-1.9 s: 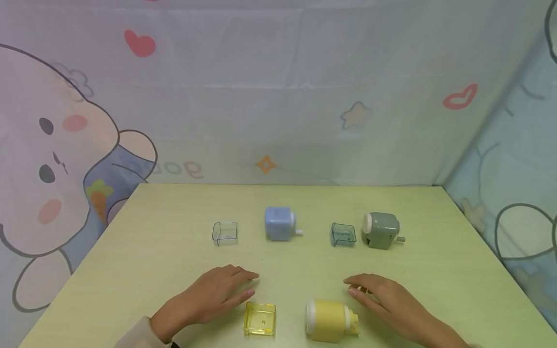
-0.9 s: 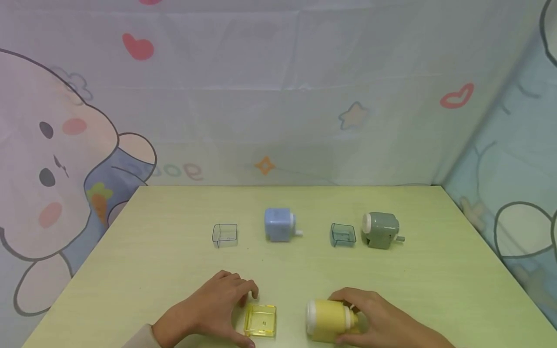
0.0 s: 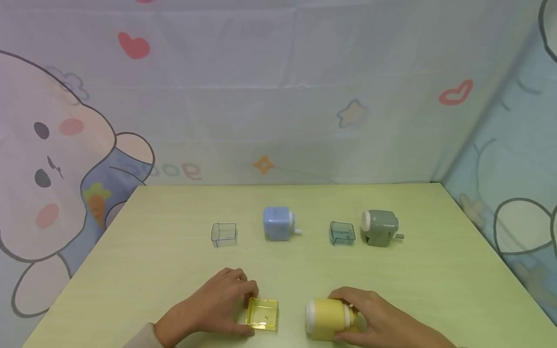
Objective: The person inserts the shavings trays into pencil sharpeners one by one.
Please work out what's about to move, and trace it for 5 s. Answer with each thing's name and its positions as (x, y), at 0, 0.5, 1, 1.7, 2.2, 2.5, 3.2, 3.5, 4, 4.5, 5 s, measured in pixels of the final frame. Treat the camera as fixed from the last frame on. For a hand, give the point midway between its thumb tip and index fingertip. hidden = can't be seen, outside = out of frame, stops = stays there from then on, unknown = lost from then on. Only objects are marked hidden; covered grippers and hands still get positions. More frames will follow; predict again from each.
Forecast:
clear yellow shavings tray: (263, 314) (266, 313) (270, 315) (282, 318) (288, 317) (290, 315) (294, 314) stops
left hand: (264, 306) (267, 306) (270, 307) (280, 310) (285, 309) (288, 308) (292, 307) stops

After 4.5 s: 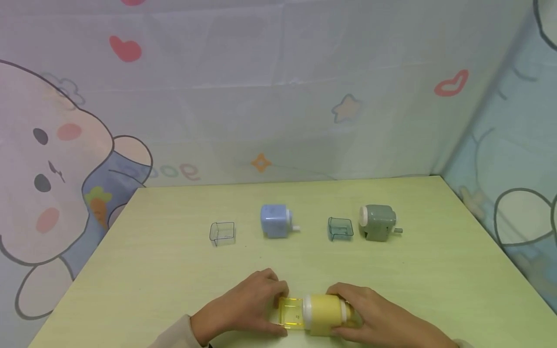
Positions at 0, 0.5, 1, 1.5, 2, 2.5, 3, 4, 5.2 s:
left hand: (292, 306) (292, 307) (293, 309) (294, 309) (297, 310) (300, 310) (303, 310) (305, 309) (309, 310)

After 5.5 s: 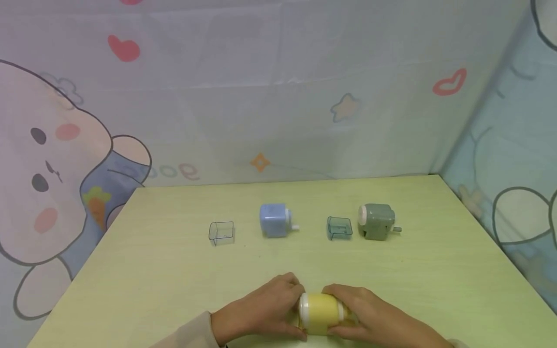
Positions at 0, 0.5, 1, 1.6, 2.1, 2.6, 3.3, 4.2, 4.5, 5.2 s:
left hand: (310, 310) (313, 310) (314, 309) (313, 309) (309, 309) (301, 297) (303, 280) (317, 264) (322, 258) (328, 249)
right hand: (327, 305) (327, 304) (327, 305) (327, 304) (330, 303) (347, 306) (360, 292) (370, 271) (377, 264) (389, 250)

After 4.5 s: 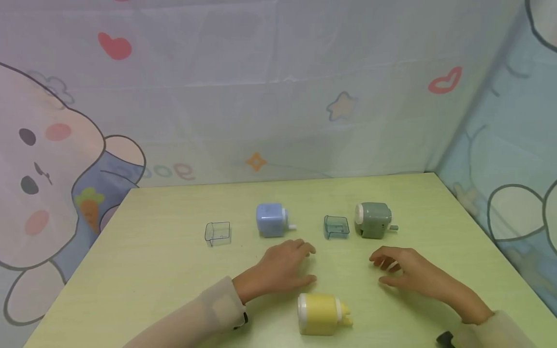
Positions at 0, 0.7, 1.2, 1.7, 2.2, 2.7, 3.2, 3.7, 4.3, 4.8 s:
left hand: (319, 258) (325, 248) (327, 240) (326, 233) (328, 231) (331, 227) (332, 222) stops
right hand: (374, 263) (386, 249) (391, 238) (390, 228) (390, 222) (385, 214) stops

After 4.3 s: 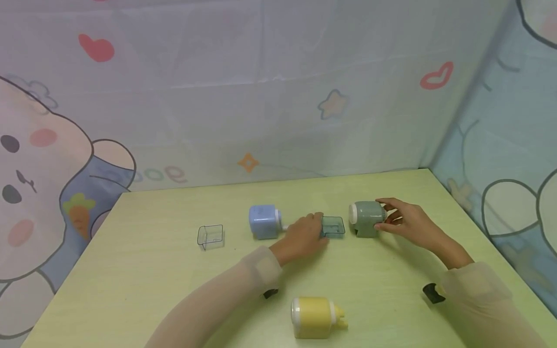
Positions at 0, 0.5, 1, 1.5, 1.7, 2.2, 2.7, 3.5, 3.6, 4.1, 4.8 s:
clear green shavings tray: (332, 226) (333, 226) (335, 226) (338, 226) (338, 226) (340, 225) (343, 225) stops
left hand: (328, 222) (329, 222) (329, 223) (332, 224) (333, 224) (335, 224) (338, 224) (341, 223) (342, 223) (344, 223) (348, 223)

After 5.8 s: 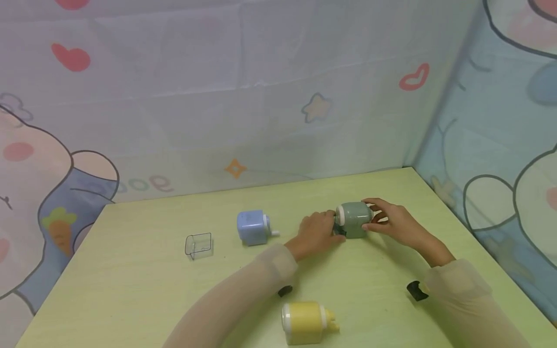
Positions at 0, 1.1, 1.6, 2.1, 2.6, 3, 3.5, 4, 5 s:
left hand: (342, 222) (344, 224) (345, 225) (346, 224) (346, 224) (346, 224) (346, 225) (344, 229) (340, 235)
right hand: (364, 211) (364, 211) (364, 211) (364, 210) (363, 210) (364, 211) (364, 211) (367, 211) (375, 240)

